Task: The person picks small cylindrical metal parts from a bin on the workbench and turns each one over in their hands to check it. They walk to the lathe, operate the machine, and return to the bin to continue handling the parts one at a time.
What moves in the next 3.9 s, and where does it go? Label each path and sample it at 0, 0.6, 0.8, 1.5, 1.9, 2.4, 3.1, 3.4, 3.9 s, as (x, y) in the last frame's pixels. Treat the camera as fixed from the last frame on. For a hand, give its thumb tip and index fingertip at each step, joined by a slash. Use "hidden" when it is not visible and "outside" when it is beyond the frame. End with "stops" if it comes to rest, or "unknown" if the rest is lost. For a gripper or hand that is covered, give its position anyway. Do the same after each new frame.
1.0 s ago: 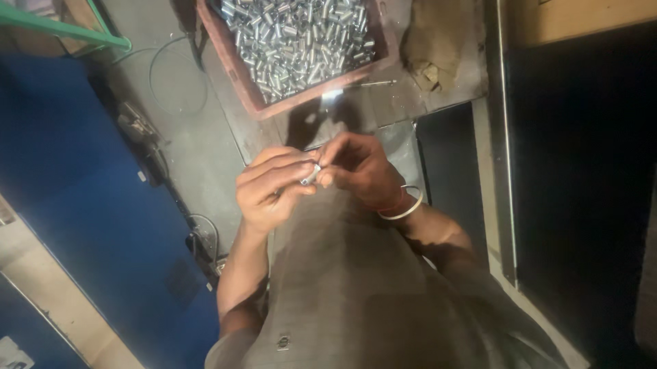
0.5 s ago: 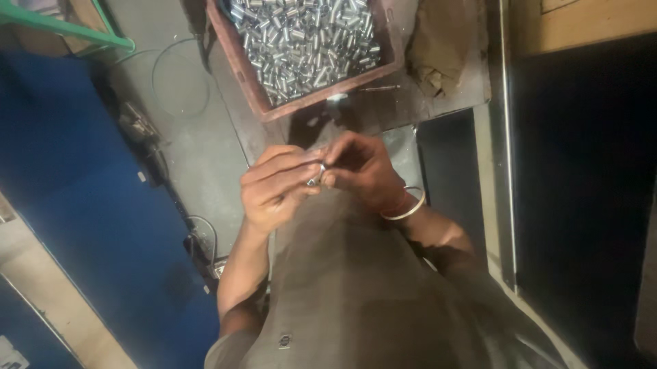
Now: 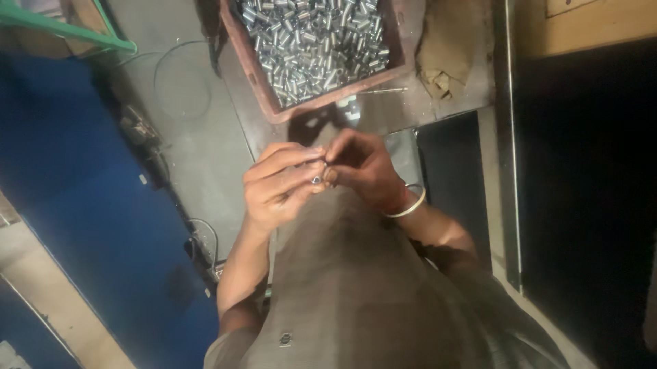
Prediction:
small cylindrical metal part: (318, 176) (272, 186) (245, 194) (243, 193) (273, 184) (275, 199) (274, 200) (282, 181) hidden
left hand: (323, 185)/(317, 167) (277, 191)/(266, 174) (253, 200)/(239, 182) (238, 199)/(223, 191) (263, 190)/(249, 191) (269, 212)/(253, 218) (269, 210)/(251, 220) (274, 196)/(260, 201) (289, 210)/(291, 212)
right hand: (329, 174)/(333, 161) (285, 180)/(288, 172) (262, 188)/(265, 179) (256, 194)/(260, 182) (288, 185)/(280, 172) (289, 199)/(275, 187) (290, 193)/(273, 184) (298, 177)/(286, 165) (322, 111)/(304, 117)

